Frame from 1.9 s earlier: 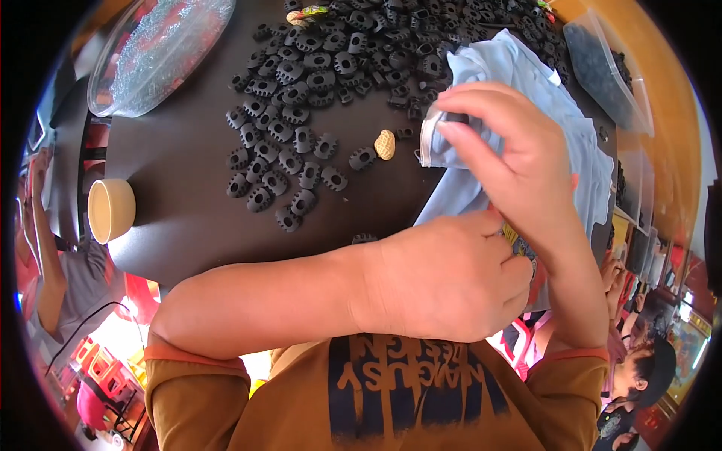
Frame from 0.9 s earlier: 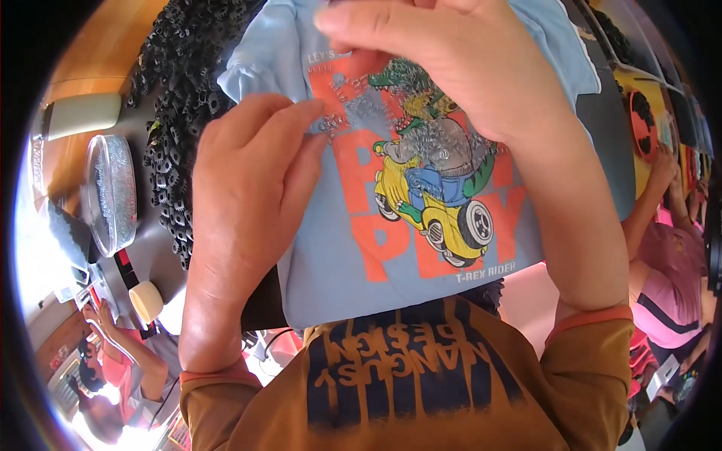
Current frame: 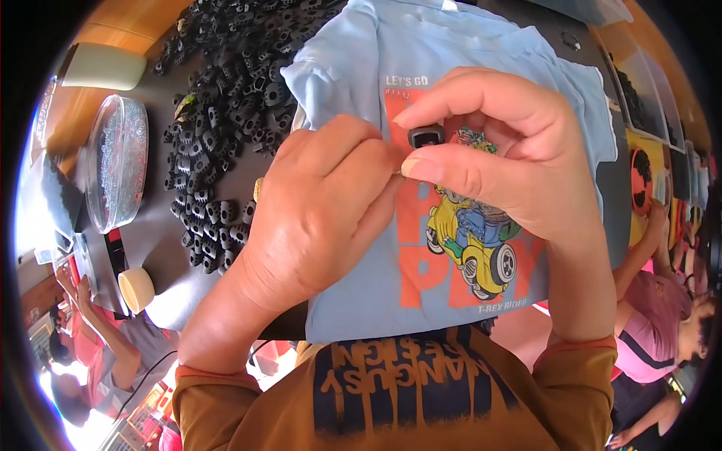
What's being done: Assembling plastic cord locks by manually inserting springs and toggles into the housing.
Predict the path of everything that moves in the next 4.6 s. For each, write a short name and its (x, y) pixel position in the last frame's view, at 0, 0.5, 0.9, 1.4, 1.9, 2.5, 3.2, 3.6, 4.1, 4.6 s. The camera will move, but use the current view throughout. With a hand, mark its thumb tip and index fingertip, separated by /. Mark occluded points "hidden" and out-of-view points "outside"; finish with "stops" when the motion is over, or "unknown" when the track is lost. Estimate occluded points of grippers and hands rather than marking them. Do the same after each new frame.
black cord lock housing: (425, 138) (453, 119) (446, 130) (438, 147) (450, 139) (444, 154) (425, 194) (435, 196) hidden hidden
small metal spring: hidden (388, 156) (383, 144) (375, 150) (378, 137) (387, 151) (411, 188) hidden hidden hidden
tangled clump of metal springs: (404, 160) (407, 156) (404, 140) (392, 157) (408, 152) (409, 127) hidden hidden hidden hidden
left hand: (386, 181)/(393, 162) (366, 180)/(369, 148) (364, 164)/(361, 135) (353, 127)/(370, 156) (346, 122)/(359, 147) (357, 160)/(358, 135) (369, 194)/(384, 177) (373, 207)/(410, 175) (434, 205)/(455, 154) (425, 228)/(428, 201)
right hand: (418, 172)/(406, 128) (439, 141)/(419, 132) (427, 158)/(401, 142) (417, 173)/(407, 152) (433, 164)/(421, 150) (405, 178)/(431, 117) (417, 216)/(403, 142) (418, 209)/(399, 132) (433, 185)/(448, 101) (449, 217)/(435, 129)

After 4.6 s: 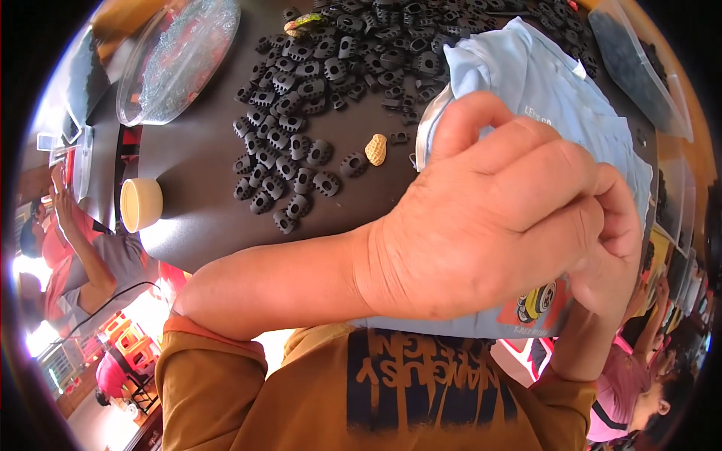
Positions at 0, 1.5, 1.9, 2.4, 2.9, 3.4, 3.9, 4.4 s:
black cord lock housing: hidden (549, 191) (517, 211) (506, 219) (516, 213) (509, 229) (511, 214) (531, 213)
small metal spring: hidden (546, 187) (510, 209) hidden hidden hidden hidden hidden
black cord lock plunger: hidden (524, 186) (501, 204) (496, 210) (507, 203) (498, 219) (503, 208) (512, 204)
left hand: (541, 247)/(561, 228) (507, 200)/(516, 182) (478, 216)/(483, 202) (469, 215)/(483, 204) (478, 208)/(499, 190) (468, 222)/(483, 205) (466, 205)/(490, 195) (483, 214)/(494, 203)
right hand: (571, 246)/(571, 174) (549, 217)/(545, 187) (517, 235)/(519, 206) (506, 234)/(514, 210) (512, 238)/(522, 209) (501, 249)/(512, 219) (510, 234)/(516, 206) (529, 247)/(527, 206)

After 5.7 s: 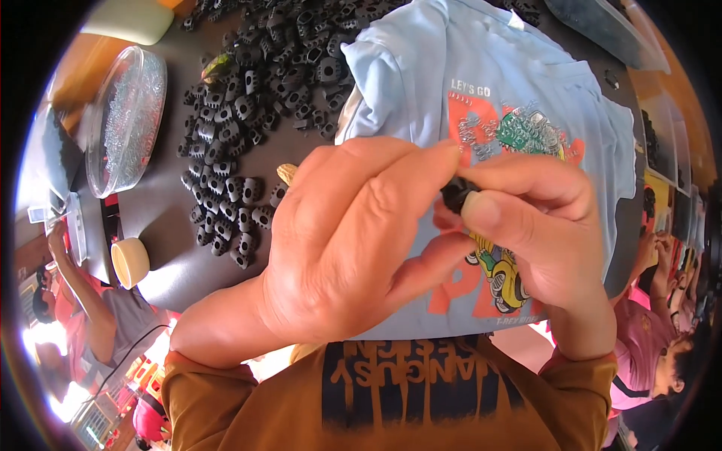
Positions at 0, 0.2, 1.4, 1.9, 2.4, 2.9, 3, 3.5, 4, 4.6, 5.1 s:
black cord lock housing: (458, 195) (455, 213) hidden hidden hidden hidden hidden hidden hidden hidden hidden
black cord lock housing: hidden hidden (284, 193) (284, 193) (284, 193) (284, 193) (284, 193) (335, 149) (419, 90) (448, 137) (437, 149)
black cord lock plunger: (453, 184) (458, 200) hidden hidden hidden hidden hidden hidden hidden hidden hidden
left hand: (427, 217)/(453, 145) (421, 211)/(446, 151) (450, 335)/(453, 325) (456, 328)/(456, 316) (447, 324)/(452, 311) (437, 324)/(438, 311) (440, 324)/(441, 311) (474, 316)/(474, 308) (450, 322)/(452, 308) (277, 131)/(287, 110) (284, 156)/(293, 135)
right hand: (475, 221)/(454, 188) (476, 230)/(451, 204) (395, 104)/(390, 74) (333, 140)/(313, 127) (374, 152)/(350, 131) (360, 172)/(341, 147) (362, 174)/(341, 149) (315, 208)/(284, 195) (426, 105)/(402, 77) (432, 167)/(415, 131) (422, 178)/(406, 141)

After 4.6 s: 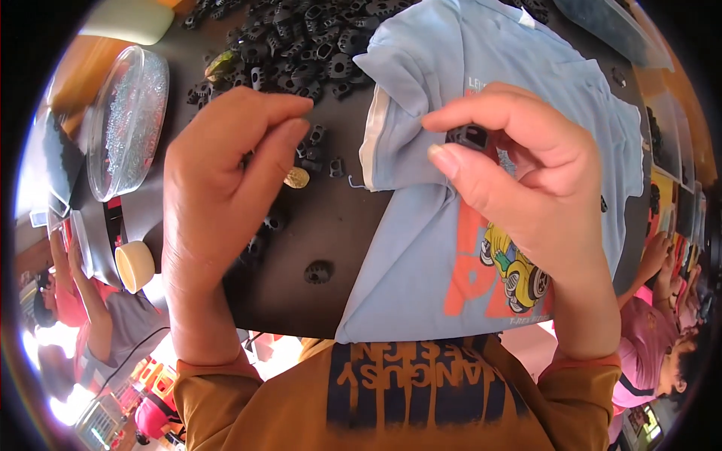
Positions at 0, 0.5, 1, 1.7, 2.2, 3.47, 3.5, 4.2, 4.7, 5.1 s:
black cord lock housing: (467, 138) (455, 149) (436, 171) (417, 181) hidden (491, 90) (491, 96) (516, 96) (473, 126) (467, 129)
small metal spring: hidden hidden hidden hidden hidden hidden hidden (457, 112) (446, 100) (451, 123)
left hand: (286, 130)/(297, 109) (293, 156)/(303, 134) (279, 135)/(291, 115) (284, 138)/(288, 123) (275, 135)/(281, 117) (421, 117)/(442, 96) (424, 118)/(444, 102) (447, 129)/(440, 88) (434, 107)/(425, 76) (407, 129)/(451, 102)
right hand: (449, 167)/(432, 130) (438, 179)/(422, 141) (421, 210)/(421, 172) (419, 210)/(398, 165) (610, 53)/(569, 51) (484, 117)/(460, 91) (485, 120)/(463, 92) (505, 121)/(480, 85) (465, 167)/(451, 114) (459, 162)/(446, 116)

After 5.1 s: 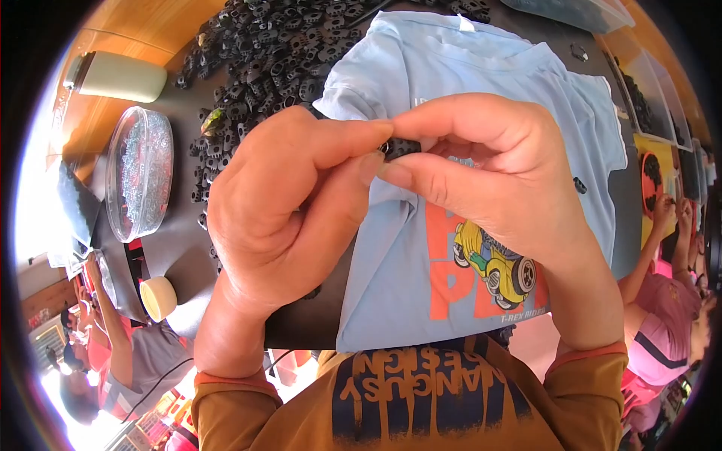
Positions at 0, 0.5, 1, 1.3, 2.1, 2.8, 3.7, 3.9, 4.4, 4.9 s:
black cord lock housing: (400, 148) (399, 162) (389, 165) (403, 146) (380, 152) (404, 120) (395, 142) (395, 145) (396, 153) (394, 142)
small metal spring: (385, 147) (390, 158) (377, 160) (395, 141) (370, 150) (398, 113) (383, 143) hidden hidden hidden
black cord lock plunger: hidden hidden hidden hidden hidden (364, 131) (363, 138) (371, 138) (375, 147) (382, 129)
left hand: (348, 160)/(374, 131) (339, 170)/(371, 141) (332, 176)/(349, 147) (319, 173)/(346, 105) (334, 124)/(357, 52) (338, 119)/(351, 104) (336, 125)/(354, 108) (357, 140)/(359, 117) (353, 158)/(366, 130) (371, 176)/(376, 104)
right hand: (401, 176)/(385, 140) (401, 186)/(376, 150) (410, 185)/(376, 155) (438, 152)/(386, 138) (398, 166)/(361, 144) (434, 138)/(382, 119) (408, 171)/(378, 142) (411, 172)/(388, 146) (410, 175)/(389, 152) (405, 161)/(383, 141)

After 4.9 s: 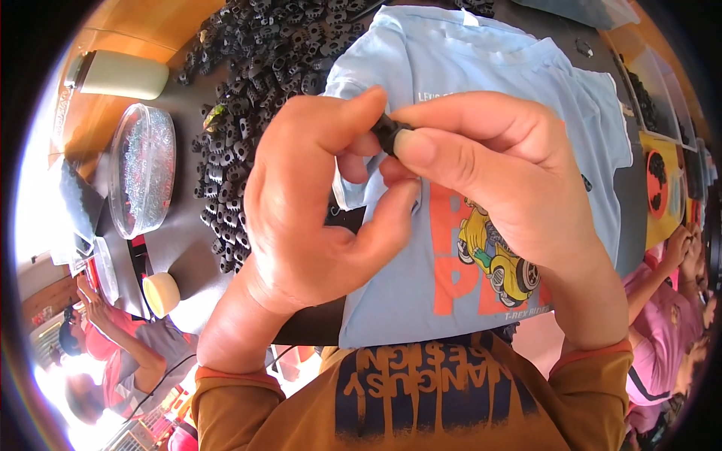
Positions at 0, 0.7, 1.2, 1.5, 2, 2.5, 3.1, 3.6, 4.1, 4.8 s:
black cord lock housing: (395, 136) (414, 66) hidden hidden hidden hidden hidden hidden hidden hidden
black cord lock housing: hidden hidden hidden hidden hidden (311, 98) (457, 87) (514, 79) (500, 74) (466, 157)
black cord lock plunger: (384, 123) (406, 62) hidden hidden hidden hidden hidden hidden hidden hidden
small metal springs: hidden hidden hidden hidden hidden hidden hidden hidden (431, 141) (440, 172)
left hand: (372, 171)/(377, 98) (392, 172)/(377, 74) (445, 285)/(468, 275) (317, 211)/(321, 191) (300, 167)/(296, 151) (214, 156)/(227, 122) (198, 163)/(226, 124) (375, 222)/(394, 205) (429, 160)/(413, 150) (416, 186)/(417, 180)
right hand: (407, 155)/(384, 135) (441, 70)/(420, 65) outside (410, 154)/(394, 125) (413, 145)/(398, 120) (316, 108)/(304, 87) (472, 68)/(426, 68) (537, 51)/(510, 62) (505, 61)/(488, 70) (479, 168)/(451, 157)

